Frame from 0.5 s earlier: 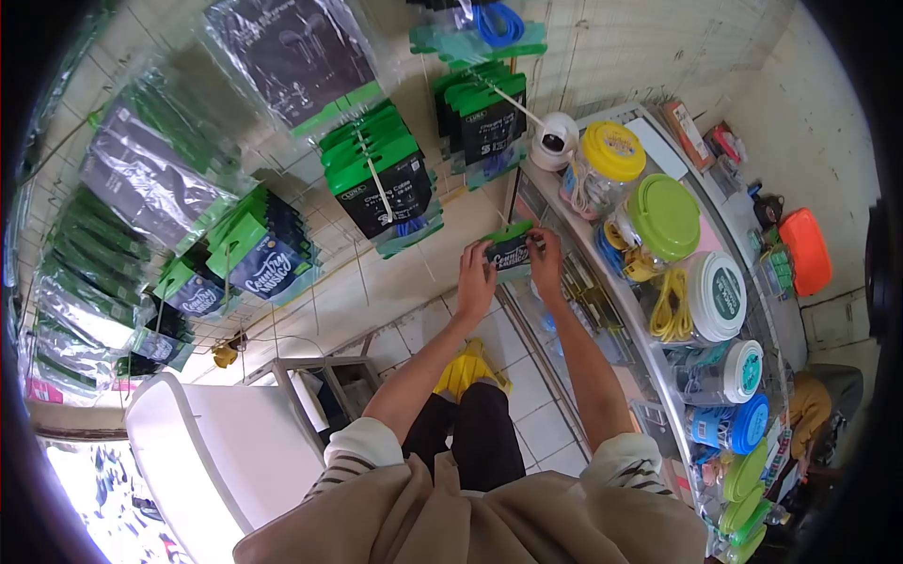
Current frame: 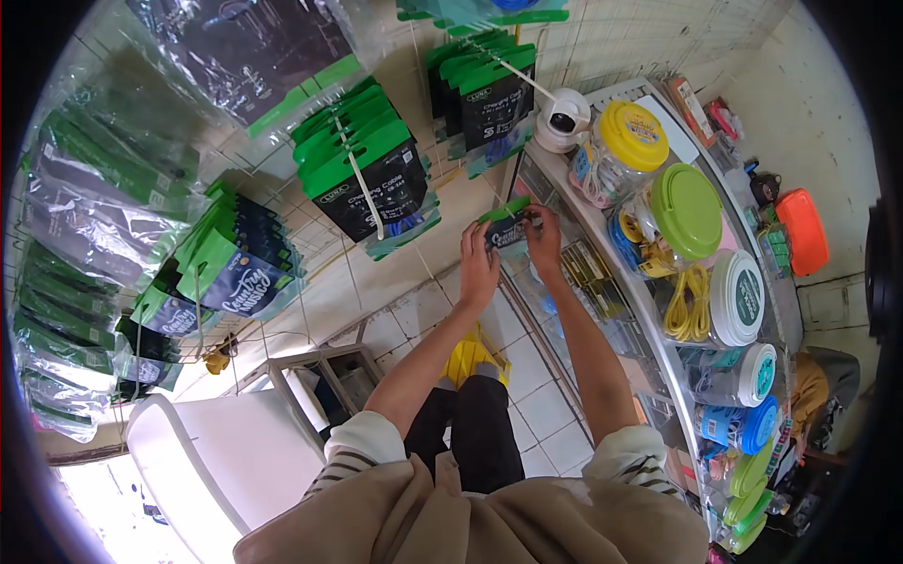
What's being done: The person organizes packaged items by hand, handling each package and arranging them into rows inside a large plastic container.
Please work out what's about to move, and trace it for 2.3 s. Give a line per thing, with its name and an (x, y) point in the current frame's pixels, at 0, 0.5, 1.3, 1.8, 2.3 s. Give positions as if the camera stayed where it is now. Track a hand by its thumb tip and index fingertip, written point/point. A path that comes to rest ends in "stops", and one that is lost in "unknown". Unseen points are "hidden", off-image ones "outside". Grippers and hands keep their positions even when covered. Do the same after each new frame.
green and dark blue retail packet: (505, 227) (491, 178) hidden hidden hidden
left hand: (494, 249)/(488, 222) (492, 223)/(474, 188) (236, 535)/(224, 526) (203, 512)/(203, 508) (290, 456)/(294, 461)
right hand: (528, 222)/(529, 208) (505, 225)/(503, 193) (243, 515)/(241, 514) (203, 504)/(206, 503) (272, 449)/(275, 453)

